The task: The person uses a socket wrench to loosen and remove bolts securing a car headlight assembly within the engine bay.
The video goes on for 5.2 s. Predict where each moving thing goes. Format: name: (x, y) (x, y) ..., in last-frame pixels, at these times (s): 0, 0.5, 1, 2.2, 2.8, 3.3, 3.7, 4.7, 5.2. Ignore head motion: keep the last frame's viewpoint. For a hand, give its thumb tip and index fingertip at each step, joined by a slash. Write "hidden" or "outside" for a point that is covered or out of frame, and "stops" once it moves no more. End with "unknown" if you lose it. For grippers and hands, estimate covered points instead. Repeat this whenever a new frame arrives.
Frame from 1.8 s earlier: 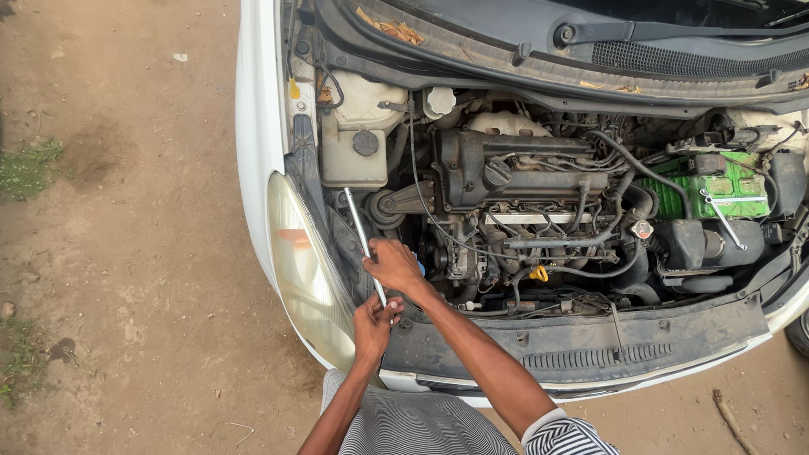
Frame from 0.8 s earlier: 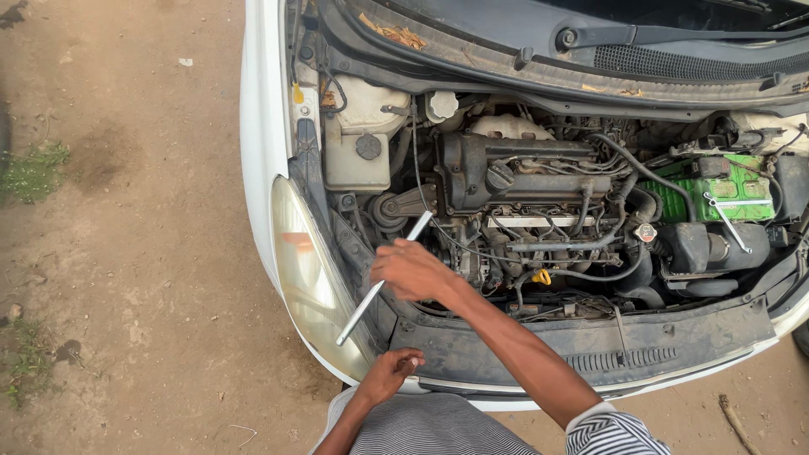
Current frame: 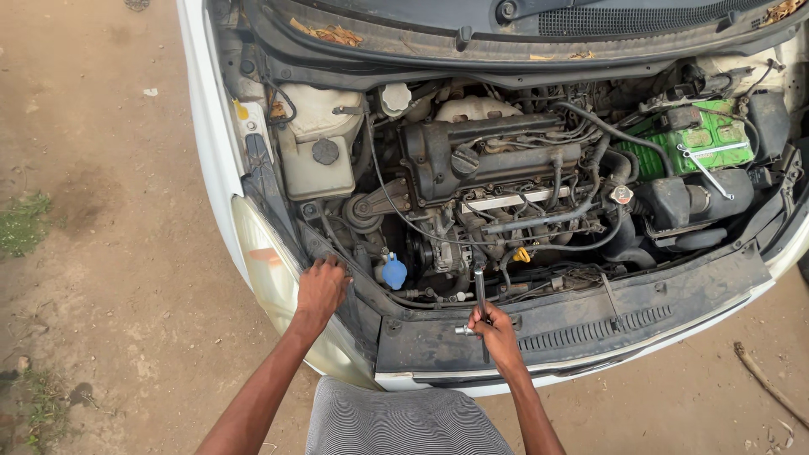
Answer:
chrome T-handle socket wrench: (482, 315) (457, 321) (364, 274) (349, 271) (414, 294) (455, 346) stops
left hand: (344, 279)/(340, 271) (341, 272)/(350, 254) (372, 321)/(371, 311) (368, 315)/(374, 308) (342, 288)/(338, 273) (336, 284)/(329, 275) (336, 277)/(325, 277) (337, 280)/(328, 271) (337, 278)/(331, 268)
right hand: (475, 323)/(477, 322) (450, 328)/(449, 326) (353, 277)/(352, 272) (336, 273)/(341, 267) (409, 295)/(405, 297) (451, 348)/(446, 348) (442, 353)/(439, 352) stops

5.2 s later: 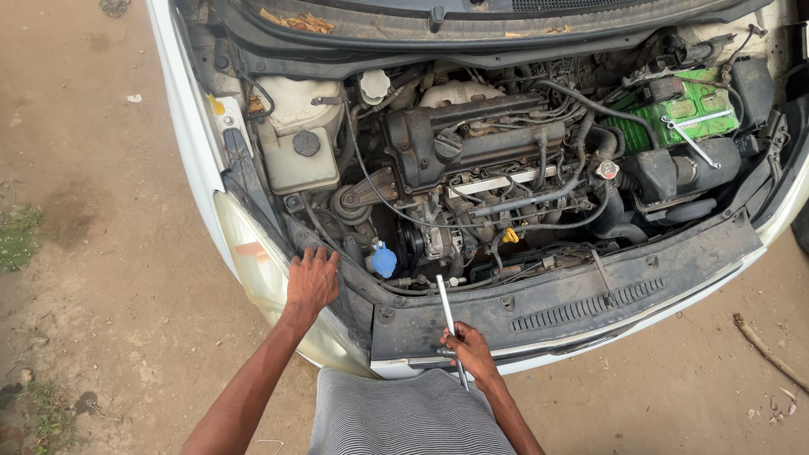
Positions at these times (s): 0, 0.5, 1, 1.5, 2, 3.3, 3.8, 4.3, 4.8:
left hand: (335, 269)/(329, 259) (337, 267)/(332, 258) (333, 269)/(331, 256) (335, 269)/(324, 266) (327, 278)/(328, 264) (341, 269)/(324, 274) (320, 281)/(329, 264) (339, 265)/(325, 270) (332, 274)/(333, 261)

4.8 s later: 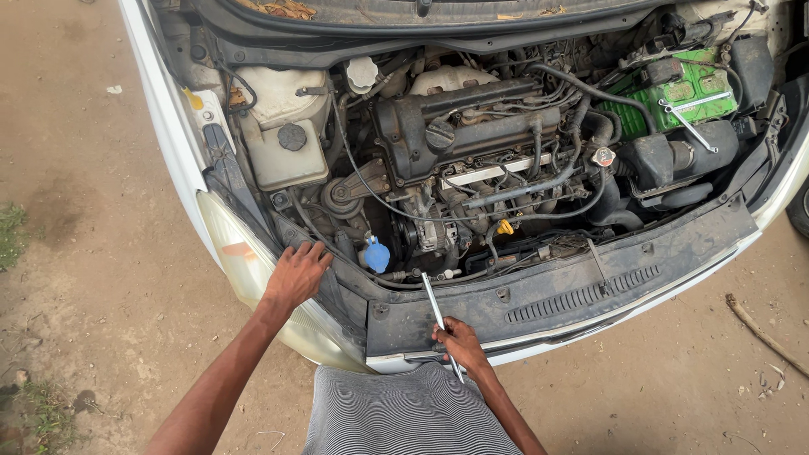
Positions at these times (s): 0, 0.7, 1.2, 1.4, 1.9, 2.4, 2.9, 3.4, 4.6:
chrome T-handle socket wrench: (442, 327) (443, 328) (446, 327) (444, 328) (446, 326) (415, 296) (358, 280) (355, 277) (352, 274)
small metal bolt: hidden hidden hidden hidden hidden (329, 351) (244, 328) (280, 335) (265, 313)
left hand: (322, 269)/(322, 256) (332, 270)/(316, 261) (333, 265)/(322, 255) (335, 258)/(325, 256) (316, 257)/(318, 275) (340, 349)/(338, 342) (228, 332)/(246, 325) (264, 337)/(277, 330) (271, 307)/(275, 303)
right hand: (439, 331)/(435, 331) (439, 331)/(435, 331) (442, 331)/(437, 332) (441, 332)/(436, 332) (438, 327)/(438, 336) (393, 298)/(415, 312) (330, 287)/(353, 292) (329, 284)/(351, 289) (326, 282)/(347, 284)

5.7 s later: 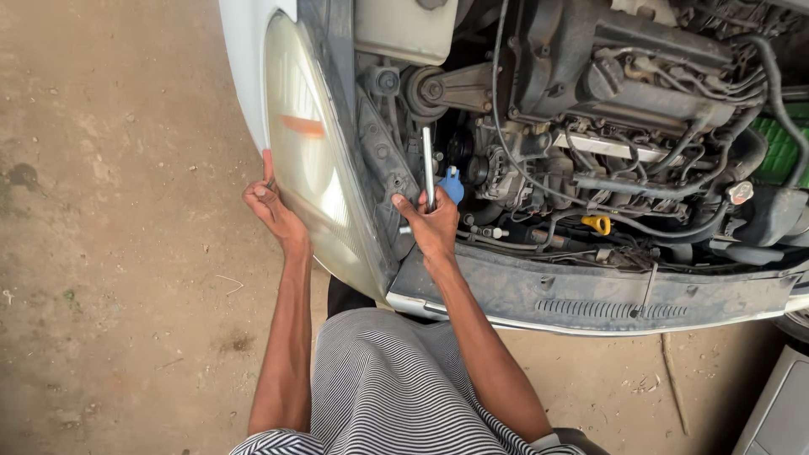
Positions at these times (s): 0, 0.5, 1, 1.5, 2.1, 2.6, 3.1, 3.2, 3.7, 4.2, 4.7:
small metal bolt: (268, 188) (285, 185) (335, 205) (408, 186) (401, 183) hidden hidden hidden hidden hidden hidden
left hand: (258, 193)/(271, 189) (279, 183)/(291, 184) (353, 192)/(344, 187) (407, 187)/(408, 182) (399, 185)/(402, 181) (415, 191)/(415, 178) (404, 184)/(411, 181) (401, 188)/(417, 187) (398, 190)/(404, 183) (405, 191)/(421, 178) (406, 185)/(404, 173)

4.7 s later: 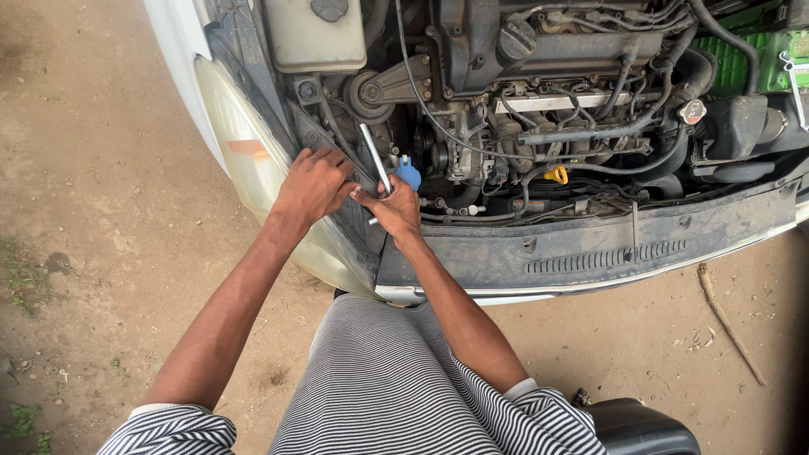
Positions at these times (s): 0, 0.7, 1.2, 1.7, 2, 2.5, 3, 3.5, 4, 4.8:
chrome T-handle socket wrench: (388, 188) (390, 188) (389, 189) (389, 188) (389, 188) (390, 189) (385, 180) (357, 157) (397, 160) (360, 161)
left hand: (350, 186)/(344, 174) (351, 193)/(346, 173) (350, 188)/(348, 169) (350, 187)/(348, 173) (340, 196)/(366, 174) (340, 196)/(367, 166) (301, 181)/(300, 163) (368, 233)/(366, 221) (356, 180)/(342, 181) (370, 224)/(359, 219)
right hand: (351, 195)/(380, 197) (352, 195)/(381, 197) (353, 194)/(382, 197) (352, 192)/(380, 195) (351, 193)/(381, 196) (352, 194)/(382, 196) (379, 204)/(375, 187) (354, 168)/(348, 154) (387, 171)/(385, 157) (353, 166)/(351, 156)

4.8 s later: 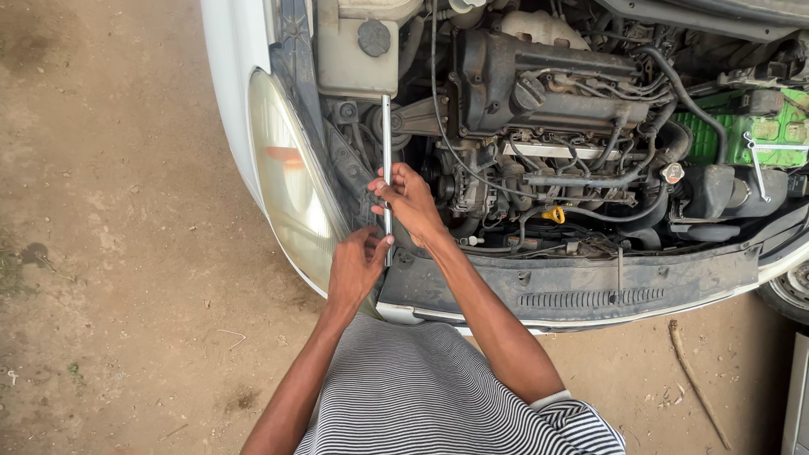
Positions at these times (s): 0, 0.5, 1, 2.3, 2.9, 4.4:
chrome T-handle socket wrench: (387, 181) (392, 182) (370, 189) (381, 176) hidden (381, 187)
left hand: (391, 239)/(378, 234) (366, 239)/(365, 226) (339, 183)/(354, 157) (380, 251)/(381, 240) (394, 171)/(418, 119) (375, 276)/(370, 263)
right hand: (380, 184)/(378, 176) (376, 176)/(407, 139) (389, 211)/(390, 223) (376, 189)/(384, 157) (337, 244)/(355, 233) (365, 173)/(386, 159)

